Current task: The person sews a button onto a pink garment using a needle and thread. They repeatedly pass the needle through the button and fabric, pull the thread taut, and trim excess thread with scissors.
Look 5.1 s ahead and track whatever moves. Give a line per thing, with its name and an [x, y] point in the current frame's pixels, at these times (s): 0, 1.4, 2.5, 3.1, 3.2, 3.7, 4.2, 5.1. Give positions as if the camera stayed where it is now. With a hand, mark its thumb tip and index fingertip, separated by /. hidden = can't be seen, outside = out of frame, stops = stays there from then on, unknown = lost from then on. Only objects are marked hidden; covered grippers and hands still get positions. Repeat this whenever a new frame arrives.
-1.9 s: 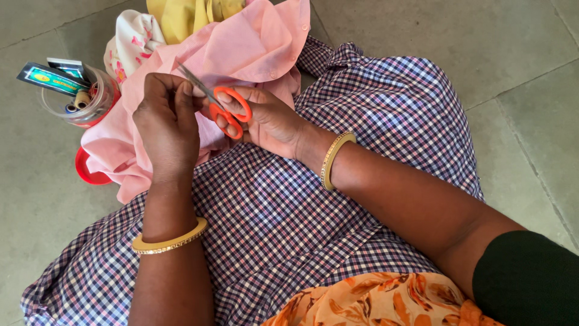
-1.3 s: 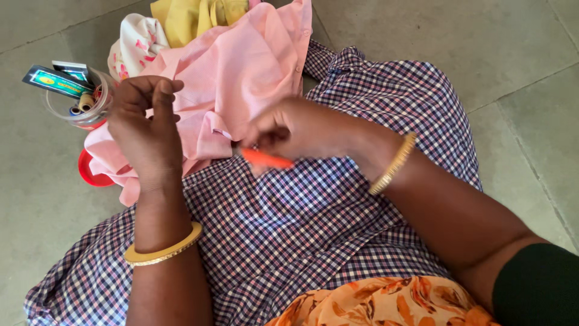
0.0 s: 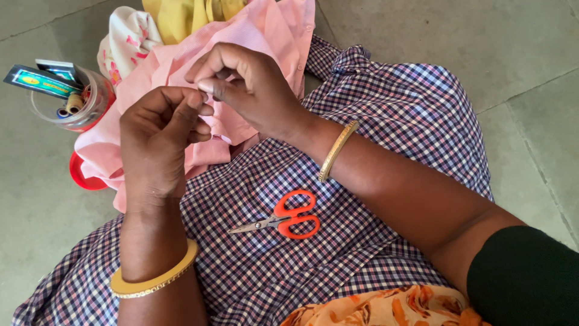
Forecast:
sewing needle with thread: [203, 96] [200, 104] [209, 111] [205, 114] [203, 113] [203, 109] hidden hidden
left hand: [193, 96]/[201, 98] [199, 108]/[198, 110] [204, 110]/[199, 114] [199, 108]/[194, 112] [198, 106]/[194, 110] [189, 106]/[185, 111] [120, 98]/[124, 85] [190, 117]/[183, 115]
right hand: [204, 86]/[201, 82] [205, 100]/[194, 93] [211, 114]/[221, 109] [206, 117]/[223, 105] [204, 115]/[221, 106] [210, 113]/[223, 103] [217, 116]/[228, 108] [218, 104]/[221, 108]

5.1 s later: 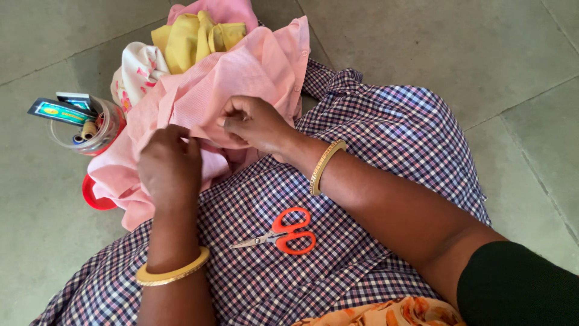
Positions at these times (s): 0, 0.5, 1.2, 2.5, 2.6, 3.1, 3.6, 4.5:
sewing needle with thread: hidden hidden hidden [225, 132] [225, 133] [221, 134] [208, 127] hidden
left hand: [192, 136]/[185, 135] [143, 122]/[137, 128] [99, 135]/[97, 138] [210, 139]/[204, 138] [209, 137]/[203, 136] [205, 133]/[198, 130] [198, 132]/[195, 126] [192, 130]/[190, 128]
right hand: [218, 123]/[221, 127] [228, 108]/[213, 121] [227, 105]/[225, 103] [219, 113]/[219, 108] [218, 113]/[219, 108] [218, 114]/[215, 112] [218, 113]/[211, 112] [201, 126]/[201, 111]

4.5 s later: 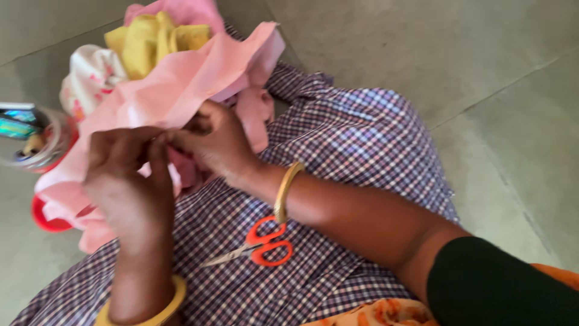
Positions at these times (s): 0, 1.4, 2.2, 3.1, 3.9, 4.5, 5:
light pink buttoned garment: [163, 110] [171, 120] [170, 120] stops
sewing needle with thread: hidden [143, 144] [94, 142] [171, 143] [171, 143] hidden hidden
left hand: [158, 137]/[156, 136] [91, 148]/[82, 150] [60, 170]/[56, 168] [169, 144]/[163, 140] [167, 146]/[163, 141] [161, 141]/[150, 142] [161, 156]/[160, 148]
right hand: [169, 132]/[168, 116] [175, 131]/[175, 133] [180, 131]/[180, 129] [178, 132]/[176, 127] [177, 139]/[175, 136] [167, 145]/[166, 145] [172, 132]/[163, 129]

